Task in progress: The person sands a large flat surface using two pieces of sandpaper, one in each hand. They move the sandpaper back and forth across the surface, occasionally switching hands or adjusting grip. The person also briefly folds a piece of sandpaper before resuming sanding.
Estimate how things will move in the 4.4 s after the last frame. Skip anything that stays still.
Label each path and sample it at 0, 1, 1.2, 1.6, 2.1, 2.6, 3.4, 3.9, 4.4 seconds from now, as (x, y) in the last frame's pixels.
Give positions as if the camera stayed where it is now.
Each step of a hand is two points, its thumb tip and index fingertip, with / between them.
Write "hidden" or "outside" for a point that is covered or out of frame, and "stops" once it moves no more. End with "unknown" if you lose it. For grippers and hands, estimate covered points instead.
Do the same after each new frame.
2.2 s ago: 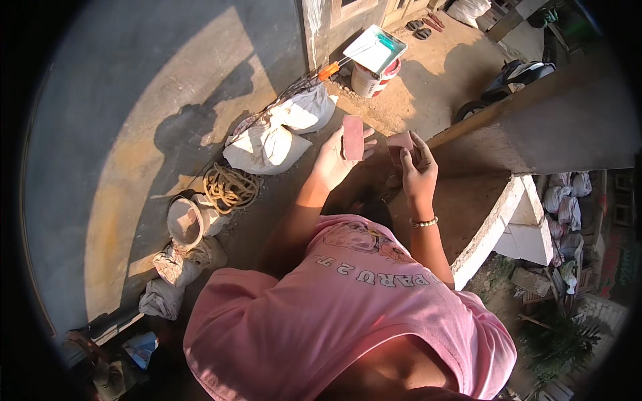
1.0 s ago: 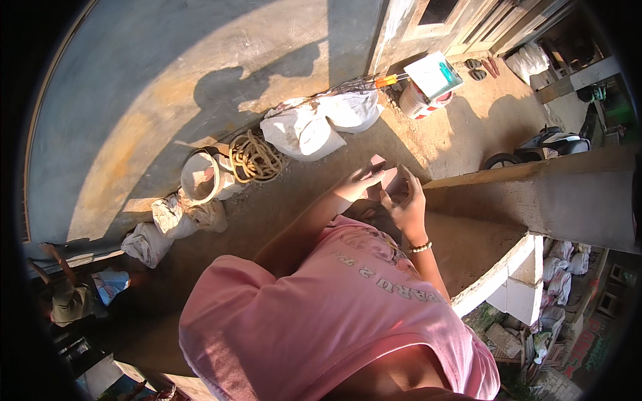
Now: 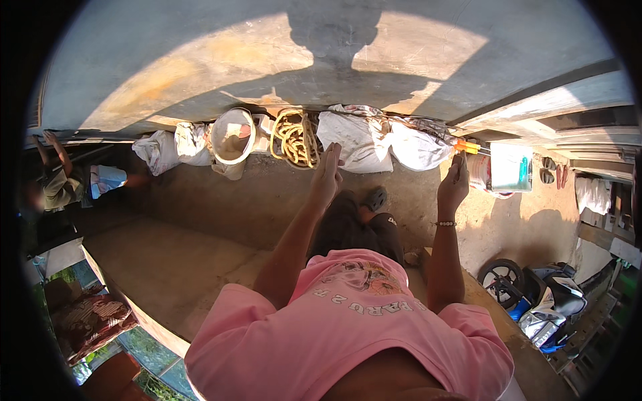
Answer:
folded reddish-brown sandpaper: (375, 176) (332, 50) (331, 47) (331, 44) (363, 69) (366, 81) (360, 77) (366, 88) (364, 77)
folded reddish-brown sandpaper: (460, 162) (409, 65) (394, 65) (412, 62) (403, 69) (393, 72) (412, 57) (392, 66) (390, 62)
left hand: (331, 153)/(337, 152) (341, 56)/(330, 44) (342, 54)/(330, 43) (343, 53)/(331, 41) (366, 85)/(363, 68) (367, 91)/(369, 78) (366, 89)/(363, 73) (369, 98)/(371, 83) (371, 92)/(367, 77)
right hand: (455, 163)/(464, 149) (393, 66)/(413, 57) (377, 68)/(390, 55) (386, 66)/(408, 57) (389, 70)/(407, 58) (385, 74)/(392, 59) (392, 63)/(407, 52) (386, 68)/(395, 52) (383, 67)/(391, 50)

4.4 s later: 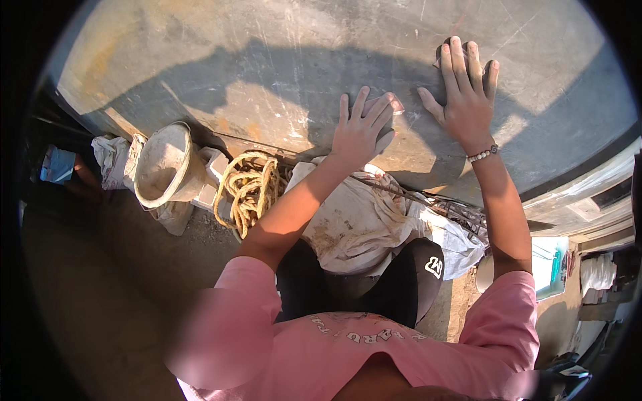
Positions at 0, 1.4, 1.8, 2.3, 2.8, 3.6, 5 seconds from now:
folded reddish-brown sandpaper: (385, 107) (346, 92) (266, 79) (340, 39) (326, 73) (315, 61) (256, 87)
folded reddish-brown sandpaper: (451, 63) (498, 53) (499, 54) (497, 58) (497, 62) (501, 64) (501, 66)
left hand: (392, 137)/(391, 107) (375, 114)/(355, 78) (298, 84)/(264, 73) (382, 76)/(351, 34) (323, 96)/(305, 63) (340, 95)/(318, 53) (294, 92)/(257, 78)
right hand: (434, 73)/(459, 35) (468, 61)/(501, 35) (469, 61)/(503, 36) (469, 65)/(503, 40) (469, 69)/(503, 43) (473, 71)/(507, 46) (474, 73)/(509, 50)

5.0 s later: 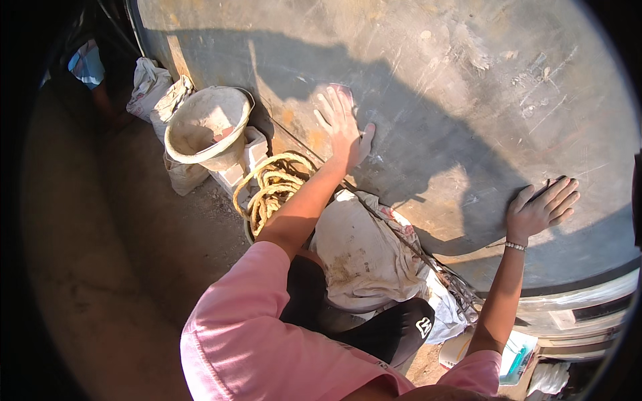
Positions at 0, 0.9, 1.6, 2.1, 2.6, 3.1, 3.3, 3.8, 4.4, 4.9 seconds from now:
folded reddish-brown sandpaper: (340, 99) (446, 87) (526, 57) (540, 78) (517, 104) (514, 102) (479, 140) (488, 131) (478, 167) (489, 191)
folded reddish-brown sandpaper: (556, 186) (504, 193) (570, 152) (560, 160) (550, 173) (547, 169) (525, 186) (528, 185) (515, 203) (523, 224)
left hand: (373, 123)/(346, 92) (457, 126)/(454, 80) (513, 103)/(525, 62) (524, 121)/(542, 81) (507, 143)/(514, 103) (503, 143)/(512, 102) (474, 172)/(484, 136) (484, 169)/(491, 128) (474, 194)/(487, 160) (484, 213)/(498, 181)
right hand: (533, 183)/(567, 177) (482, 182)/(521, 172) (542, 149)/(578, 150) (531, 158)/(568, 157) (523, 171)/(558, 170) (519, 168)/(553, 168) (502, 179)/(539, 177) (502, 178)/(541, 179) (494, 194)/(529, 189) (504, 213)/(538, 211)

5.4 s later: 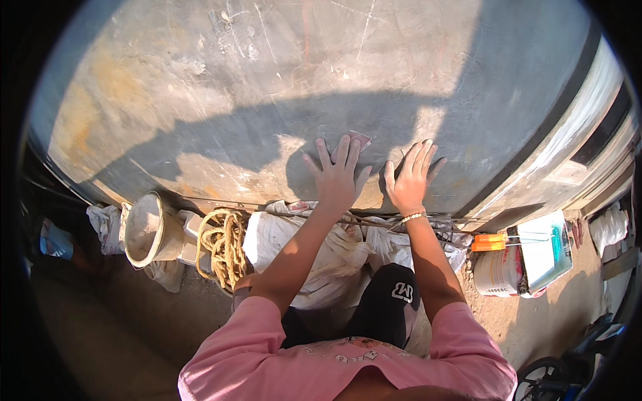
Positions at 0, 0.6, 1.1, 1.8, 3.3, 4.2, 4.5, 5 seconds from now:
folded reddish-brown sandpaper: (355, 144) (340, 160) (364, 138) (359, 111) (364, 120) (387, 113) (448, 9) (434, 7)
folded reddish-brown sandpaper: (415, 155) (456, 165) (475, 163) (500, 154) (502, 145) (509, 113) (500, 154) (520, 127)
left hand: (370, 163)/(355, 130) (354, 180)/(343, 151) (379, 158)/(368, 126) (373, 140)/(360, 107) (373, 149)/(366, 117) (386, 143)/(393, 107) (454, 54)/(457, 8) (441, 54)/(440, 5)
right hand: (386, 157)/(417, 134) (425, 160)/(466, 154) (445, 156)/(484, 156) (473, 142)/(510, 148) (474, 140)/(509, 143) (476, 122)/(511, 121) (468, 152)/(504, 144) (490, 127)/(524, 117)

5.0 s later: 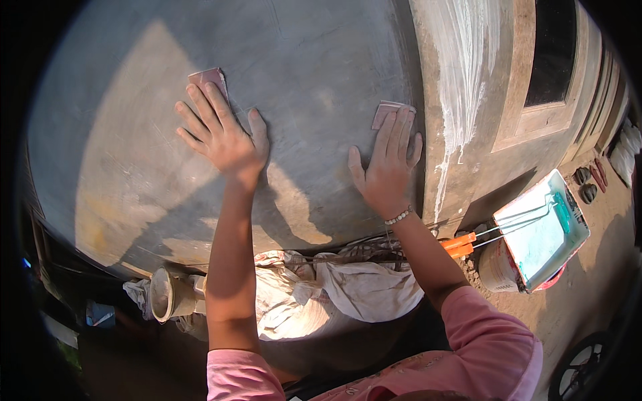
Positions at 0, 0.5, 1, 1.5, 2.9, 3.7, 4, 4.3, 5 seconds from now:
folded reddish-brown sandpaper: (209, 86) (216, 84) (228, 87) (228, 88) (223, 89) stops
folded reddish-brown sandpaper: (393, 116) (390, 102) (395, 145) (455, 40) (438, 158) (451, 156) (466, 115) (490, 152) (467, 179)
left hand: (253, 109)/(208, 83) (260, 109)/(216, 83) (269, 115)/(228, 86) (269, 114)/(227, 86) (266, 113)/(225, 86) stops
right hand: (350, 140)/(392, 101) (354, 133)/(395, 94) (391, 165)/(397, 145) (456, 74)/(458, 54) (400, 168)/(432, 138) (414, 174)/(446, 148) (416, 153)/(457, 129) (459, 145)/(496, 142) (440, 169)/(469, 170)

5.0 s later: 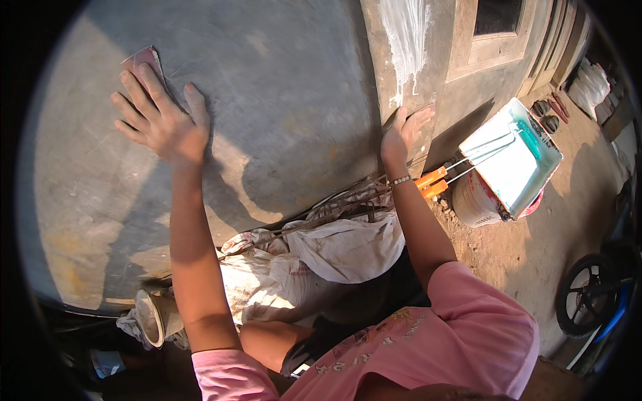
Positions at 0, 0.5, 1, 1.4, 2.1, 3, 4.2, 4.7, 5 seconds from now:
folded reddish-brown sandpaper: (144, 69) (144, 69) (144, 68) (150, 68) (330, 27) (340, 101) (212, 248) (253, 254) (222, 244)
folded reddish-brown sandpaper: (424, 113) (429, 110) (410, 128) (416, 122) (394, 113) (395, 70) (362, 261) (352, 250) (365, 211)
left hand: (192, 82)/(147, 64) (192, 82)/(148, 64) (193, 82)/(149, 64) (198, 87)/(156, 66) (321, 75)/(333, 34) (330, 124)/(340, 90) (214, 256)/(212, 244) (245, 253)/(252, 245) (226, 248)/(223, 238)
right hand: (394, 108)/(425, 105) (423, 102)/(437, 116) (406, 110)/(427, 113) (399, 114)/(424, 110) (358, 122)/(385, 103) (368, 98)/(386, 60) (371, 245)/(365, 252) (351, 249)/(350, 247) (365, 215)/(363, 204)

